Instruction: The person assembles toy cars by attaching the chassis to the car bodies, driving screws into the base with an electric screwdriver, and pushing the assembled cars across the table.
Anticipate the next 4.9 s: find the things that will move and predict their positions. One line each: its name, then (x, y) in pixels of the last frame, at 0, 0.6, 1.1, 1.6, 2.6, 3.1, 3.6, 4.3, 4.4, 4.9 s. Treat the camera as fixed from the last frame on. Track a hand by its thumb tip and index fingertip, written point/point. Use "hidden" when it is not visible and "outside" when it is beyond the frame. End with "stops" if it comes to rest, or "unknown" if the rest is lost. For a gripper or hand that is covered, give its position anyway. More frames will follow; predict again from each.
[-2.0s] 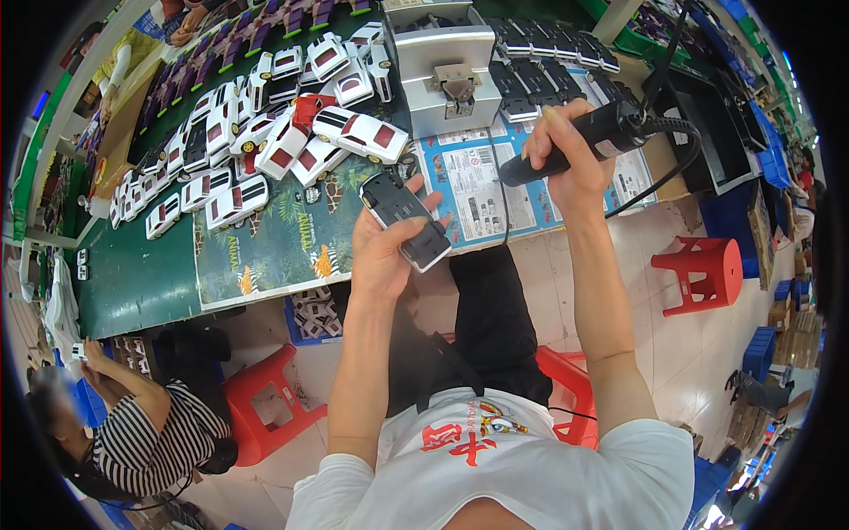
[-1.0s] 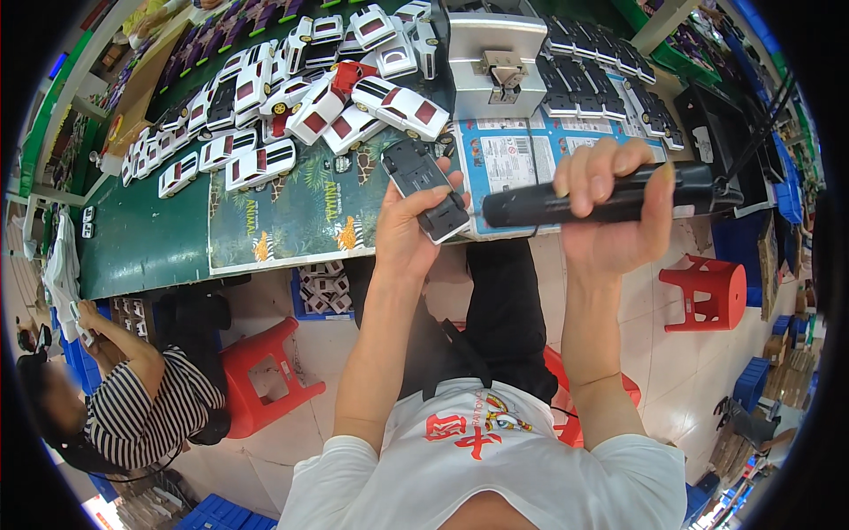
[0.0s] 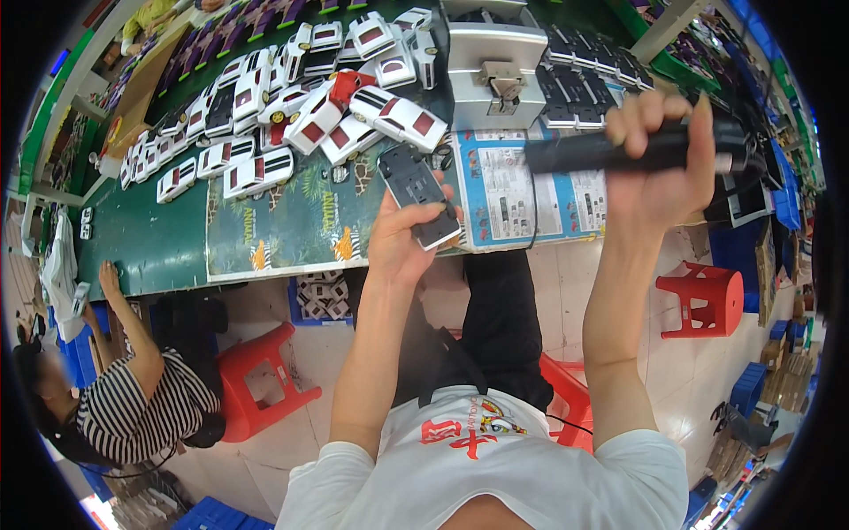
black electric screwdriver: (637, 148) (624, 154) (581, 45) (598, 126) (547, 210) (555, 214) (616, 232) (637, 218) (635, 221) (643, 199)
white toy car with black chassis: (419, 196) (416, 201) (432, 193) (420, 200) (411, 199) (421, 204) (434, 219) (331, 241) (275, 242) (106, 244)
left hand: (432, 212)/(417, 168) (438, 215)/(415, 169) (441, 215)/(417, 170) (441, 214)/(419, 168) (424, 184)/(430, 168) (419, 188)/(427, 171) (375, 175)/(428, 166) (366, 242)/(364, 191) (305, 250)/(313, 202) (217, 249)/(204, 226)
right hand: (701, 116)/(674, 115) (664, 123)/(632, 118) outside/(544, 12) (610, 73)/(573, 74) (476, 232)/(498, 214) (468, 248)/(491, 217) (599, 274)/(576, 219) (659, 210)/(647, 195) (656, 212)/(643, 196) (663, 178)/(658, 172)

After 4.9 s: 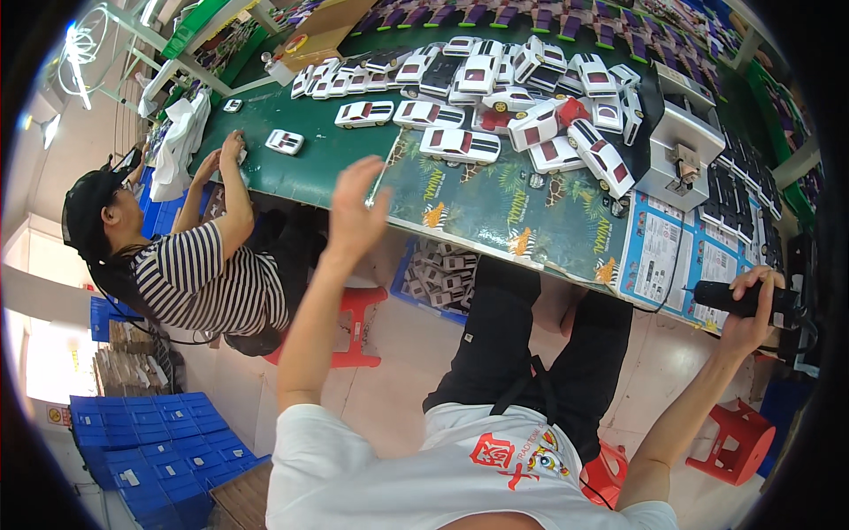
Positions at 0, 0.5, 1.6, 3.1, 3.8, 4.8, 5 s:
black electric screwdriver: (746, 299) (777, 313) (790, 331) (749, 228) (691, 212) (766, 181) (748, 157)
white toy car with black chassis: (760, 233) (760, 233) (696, 200) (610, 254) (597, 269) (590, 237) (590, 235)
left hand: (383, 191)/(382, 165) (744, 218)/(751, 200) (681, 158)/(687, 159) (623, 240)/(625, 229) (607, 241)/(610, 226) (596, 246)/(596, 214) (593, 245)/(594, 211)
right hand: (765, 286)/(762, 280) (774, 291)/(774, 289) (791, 303)/(793, 305) (751, 193)/(744, 195) (652, 203)/(667, 202) (750, 144)/(751, 147) (721, 117)/(721, 135)

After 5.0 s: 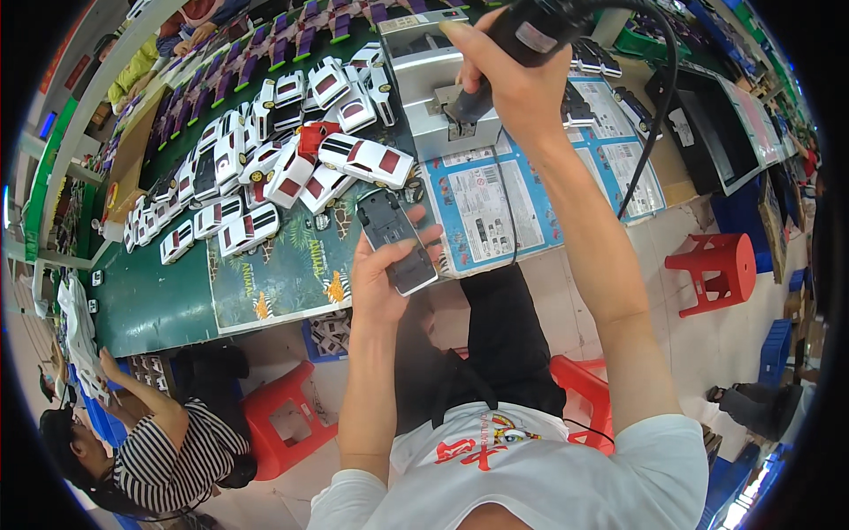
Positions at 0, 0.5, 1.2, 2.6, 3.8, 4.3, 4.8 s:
black electric screwdriver: (515, 50) (545, 181) (491, 229) (629, 183) (729, 252) (676, 152) (501, 52)
white toy car with black chassis: (397, 241) (399, 232) (399, 232) (153, 308) hidden hidden hidden
white toy car with black chassis: (637, 113) hidden hidden hidden (645, 113) (425, 235) (422, 250)
left hand: (409, 246)/(398, 209) (415, 242)/(397, 203) (408, 234)/(398, 203) (185, 312)/(181, 278) (650, 119)/(626, 97) (416, 209)/(427, 205) (428, 222)/(432, 219)
right hand: (447, 33)/(465, 51) (523, 145)/(526, 152) (415, 258)/(451, 237) (639, 159)/(635, 159) (702, 256)/(703, 243) (671, 118)/(662, 118) (441, 34)/(458, 44)

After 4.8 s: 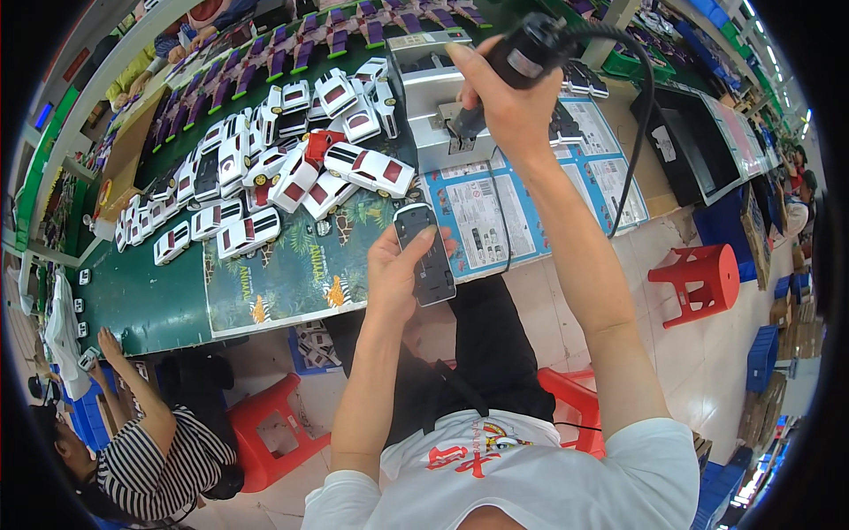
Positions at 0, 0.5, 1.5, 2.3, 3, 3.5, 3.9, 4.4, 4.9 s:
black electric screwdriver: (509, 73) (541, 125) (510, 192) (523, 77) (511, 219) (492, 230) (496, 231) (566, 245) (628, 196)
white toy car with black chassis: (424, 254) (425, 256) (428, 261) (401, 246) (388, 245) (389, 246) (388, 244) (339, 267) (157, 281)
left hand: (429, 229)/(432, 227) (438, 230)/(438, 218) (445, 239)/(441, 228) (414, 250)/(396, 217) (408, 249)/(381, 214) (407, 247)/(389, 216) (408, 246)/(395, 214) (354, 280)/(354, 231) (234, 258)/(226, 225)
right hand: (457, 54)/(471, 64) (516, 82)/(519, 95) (427, 207)/(458, 194) (473, 57)/(485, 68) (470, 220)/(477, 219) (418, 271)/(446, 243) (418, 278)/(446, 250) (590, 268)/(567, 233) (611, 177)/(617, 182)

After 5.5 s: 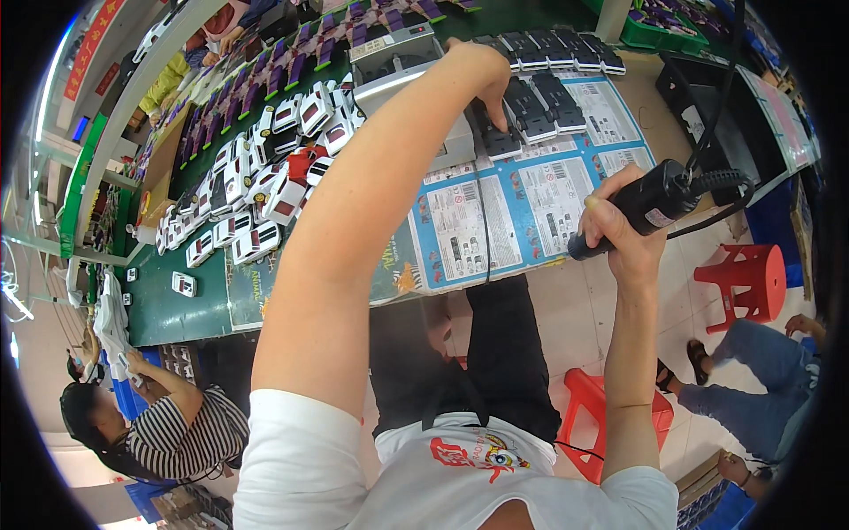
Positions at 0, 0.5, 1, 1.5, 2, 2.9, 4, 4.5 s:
black electric screwdriver: (637, 212) (632, 209) (584, 204) (468, 287) (476, 147) (430, 66) (399, 220) (397, 233)
white toy car with black chassis: (495, 127) (511, 118) (374, 264) (365, 273) (375, 277) (384, 274) (382, 280) (382, 282)
left hand: (500, 130)/(483, 92) (510, 121)/(497, 88) (383, 231)/(402, 223) (385, 244)/(391, 227) (389, 245)/(400, 236) (402, 250)/(411, 240) (403, 246)/(410, 232) (407, 246)/(412, 233)
right hand: (588, 204)/(600, 205) (584, 198)/(597, 198) (548, 181)/(559, 183) (465, 271)/(473, 260) (465, 87)/(456, 75) (366, 41)/(388, 62) (336, 220)/(363, 207) (332, 247)/(359, 230)

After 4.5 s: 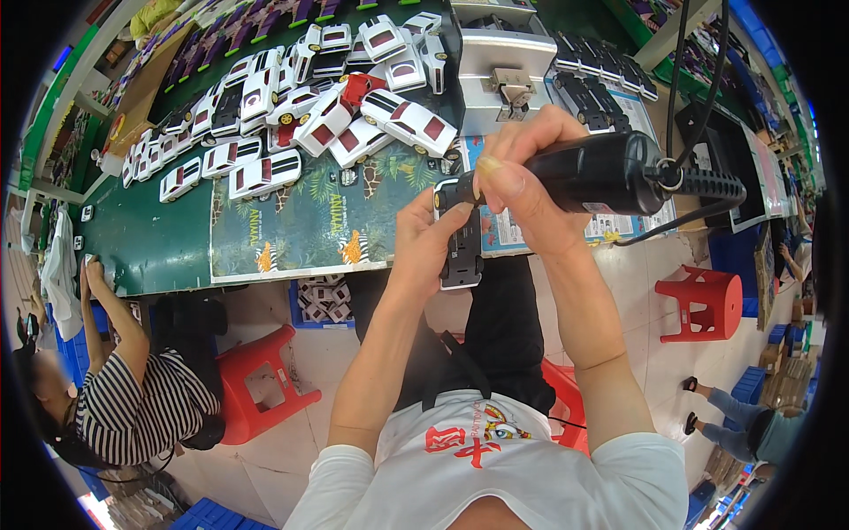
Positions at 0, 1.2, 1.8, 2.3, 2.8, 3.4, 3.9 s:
black electric screwdriver: (564, 176) (565, 40) (564, 211) (558, 216) (550, 219) (598, 238) (649, 180)
white toy car with black chassis: (458, 235) (416, 216) (420, 208) (420, 209) (420, 208) (404, 212) (150, 239)
left hand: (472, 202)/(473, 190) (428, 227)/(413, 185) (437, 222)/(415, 175) (436, 224)/(418, 176) (431, 216)/(423, 178) (417, 217)/(422, 179) (174, 266)/(174, 224)
right hand: (472, 175)/(501, 164) (515, 7)/(532, 36) (510, 211)/(520, 208) (488, 227)/(508, 217) (472, 239)/(506, 223) (623, 240)/(600, 215) (644, 156)/(644, 157)

